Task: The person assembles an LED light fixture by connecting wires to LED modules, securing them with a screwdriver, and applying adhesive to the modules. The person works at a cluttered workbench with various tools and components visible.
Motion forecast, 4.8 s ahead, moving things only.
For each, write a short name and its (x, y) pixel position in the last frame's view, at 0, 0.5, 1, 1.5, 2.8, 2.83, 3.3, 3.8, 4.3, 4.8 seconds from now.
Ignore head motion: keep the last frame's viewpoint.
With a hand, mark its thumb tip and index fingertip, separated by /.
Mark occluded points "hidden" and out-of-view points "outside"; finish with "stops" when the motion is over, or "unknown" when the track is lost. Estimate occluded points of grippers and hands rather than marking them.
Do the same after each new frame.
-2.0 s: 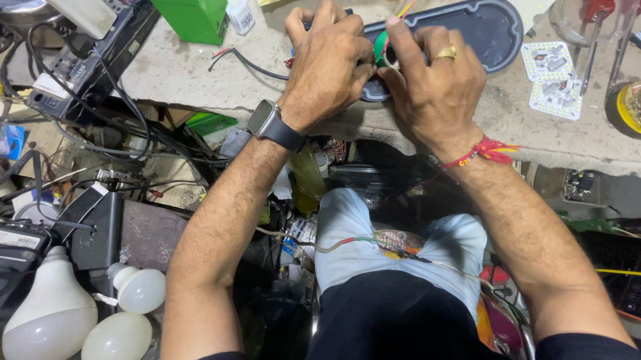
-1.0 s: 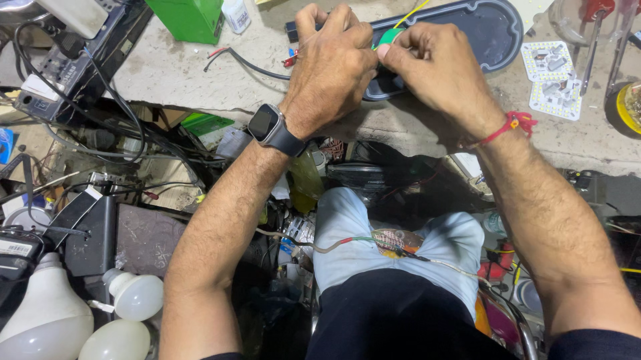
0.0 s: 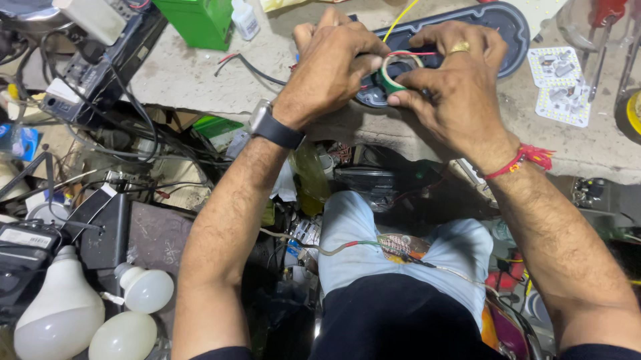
green tape roll: (401, 72) (402, 67) (402, 67) (388, 79) hidden hidden hidden hidden outside outside
dark grey oval lamp housing: (431, 45) (429, 50) (452, 44) (471, 45) hidden hidden (417, 92) (418, 65) (442, 53) (438, 53)
red and yellow wires: (399, 32) (403, 25) (422, 33) (414, 32) hidden hidden hidden (399, 40) (426, 49) (424, 57)
left hand: (382, 62)/(388, 54) (376, 74)/(372, 62) (383, 78)/(381, 70) (382, 77)/(376, 62) (351, 83)/(350, 72) (352, 82)/(351, 72) (359, 75)/(362, 72) (358, 78)/(364, 45) (377, 69)/(396, 16) (379, 76)/(396, 29)
right hand: (391, 106)/(402, 85) (389, 99)/(396, 82) (389, 97)/(406, 84) (384, 89)/(396, 51) unknown

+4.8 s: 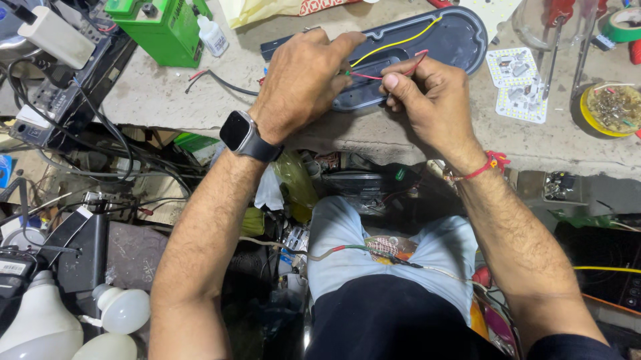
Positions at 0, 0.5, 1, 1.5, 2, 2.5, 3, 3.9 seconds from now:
dark grey oval lamp housing: (401, 55) (419, 51) (421, 42) stops
oval metal plate: (498, 14) (498, 14) (498, 14) (498, 14) outside outside outside outside
red and yellow wires: (391, 60) (410, 55) (410, 58) (437, 49) (426, 66) (425, 73) (372, 73) (379, 58)
left hand: (349, 81)/(361, 33) (365, 89)/(385, 51) (424, 21)/(407, 5) (435, 49)/(436, 38) outside (493, 12)/outside outside (304, 43)/outside
right hand: (390, 77)/(386, 80) (442, 53)/(443, 50) (435, 47)/(433, 49) (441, 45)/(443, 42) (435, 60)/(441, 53) (450, 56)/(461, 52) (399, 76)/(400, 71) (417, 46)/(416, 35)

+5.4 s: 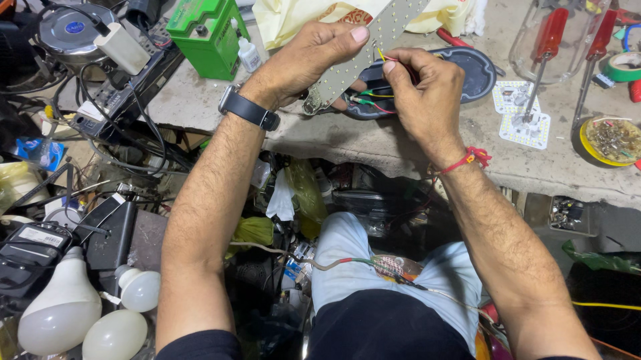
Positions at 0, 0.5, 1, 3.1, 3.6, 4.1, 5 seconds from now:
oval metal plate: (363, 55) (362, 58) (370, 60) (384, 94) (384, 111) (381, 112) (374, 127)
red and yellow wires: (381, 75) (380, 76) (395, 81) hidden (396, 83) (412, 84) (406, 105)
left hand: (360, 35)/(376, 48) (360, 42)/(377, 47) (368, 42)/(380, 63) unknown
right hand: (389, 61)/(388, 52) (387, 65)/(386, 56) (382, 52)/(392, 54) (440, 84)/(422, 69) (430, 102)/(419, 84) (429, 109)/(420, 85) (427, 145)/(417, 86)

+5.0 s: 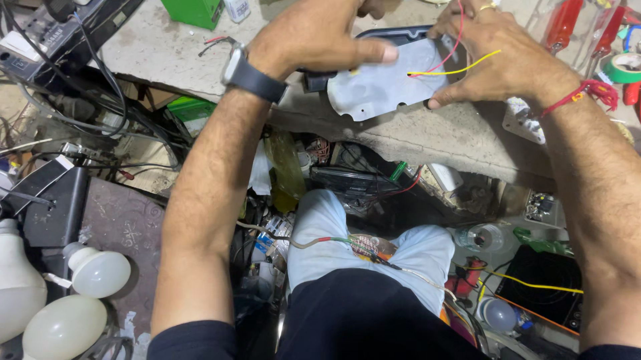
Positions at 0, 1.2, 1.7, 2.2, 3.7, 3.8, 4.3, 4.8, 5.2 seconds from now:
dark grey oval lamp housing: (386, 45) (412, 76) (411, 71) (418, 72) (371, 247) (368, 238) (363, 232) (387, 211) (393, 208)
oval metal plate: (389, 80) (424, 56) (416, 69) (418, 72) (370, 246) (368, 237) (362, 232) (381, 224) (385, 225)
white square LED module: (524, 122) (524, 122) (524, 122) (524, 122) (524, 122) (524, 122) (562, 130) (419, 188) (414, 176)
red and yellow wires: (446, 62) (446, 62) (446, 62) (446, 62) (378, 232) (376, 223) (366, 223) (383, 210) (387, 205)
left hand: (387, 65)/(377, 11) (352, 101)/(363, 10) (353, 107)/(365, 17) (384, 76)/(369, 19) (393, 221)/(400, 196) (388, 215)/(395, 190) (382, 213)/(389, 186) (403, 193)/(406, 164) (389, 196)/(403, 167)
right hand: (439, 107)/(439, 36) (469, 94)/(465, 33) (466, 104)/(461, 37) (459, 110)/(452, 55) (429, 197)/(438, 169) (512, 138)/(528, 128) (579, 163)/(583, 153) (432, 200)/(437, 194) (422, 190)/(428, 188)

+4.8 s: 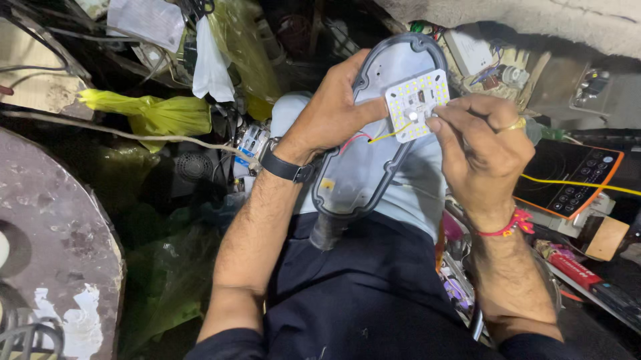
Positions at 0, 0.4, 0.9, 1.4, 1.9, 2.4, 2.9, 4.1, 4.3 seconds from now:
dark grey oval lamp housing: (373, 135) (381, 130) (380, 132) (382, 132) (378, 132) (379, 132) (365, 165) (361, 72) (347, 74)
oval metal plate: (366, 150) (371, 151) (371, 154) (374, 149) (367, 158) (369, 162) (361, 184) (357, 92) (345, 97)
white square LED module: (418, 105) (410, 87) (404, 89) (416, 89) (395, 91) (393, 94) (380, 124) (369, 18) (354, 20)
red and yellow wires: (371, 139) (376, 133) (375, 137) (378, 136) (381, 131) (381, 133) (375, 161) (362, 33) (336, 53)
left hand: (393, 107)/(395, 64) (374, 113)/(390, 68) (373, 117)/(387, 66) (368, 126)/(381, 62) (379, 118)/(380, 66) (377, 118)/(378, 72) (364, 140)/(359, 100) (351, 46)/outside (338, 48)/outside
right hand: (432, 118)/(441, 111) (418, 103)/(427, 102) (404, 110)/(416, 110) (416, 108)/(428, 109) (396, 114)/(406, 112) (394, 119)/(404, 116) (395, 146)/(411, 131) outside outside

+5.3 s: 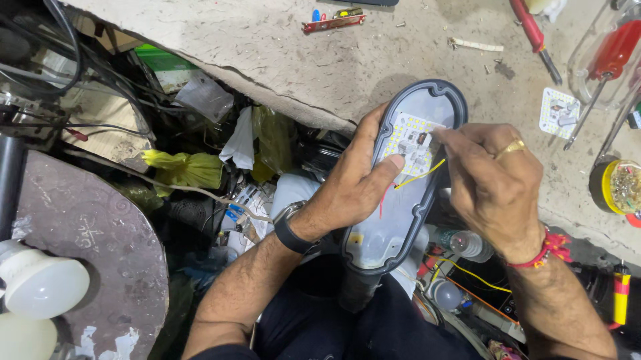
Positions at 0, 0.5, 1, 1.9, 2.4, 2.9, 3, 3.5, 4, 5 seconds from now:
oval metal plate: (394, 205) (396, 205) (398, 204) (405, 181) (394, 208) stops
white square LED module: (413, 143) (410, 144) (414, 135) (489, 114) (413, 150) (410, 155) stops
left hand: (396, 161)/(392, 101) (396, 162)/(389, 101) (402, 163)/(388, 102) (401, 174)/(394, 102) (395, 182)/(393, 101) (403, 174)/(395, 106) (404, 171)/(395, 107) (404, 172)/(396, 109) (400, 173)/(396, 111) (398, 171)/(388, 112)
right hand: (452, 153)/(440, 133) (439, 148)/(428, 127) (432, 140)/(433, 122) (496, 120)/(514, 104) (448, 161)/(430, 137) (431, 160)/(428, 140) (431, 157)/(429, 139) (434, 157)/(428, 137) (431, 159)/(428, 139) (493, 71)/(492, 64)

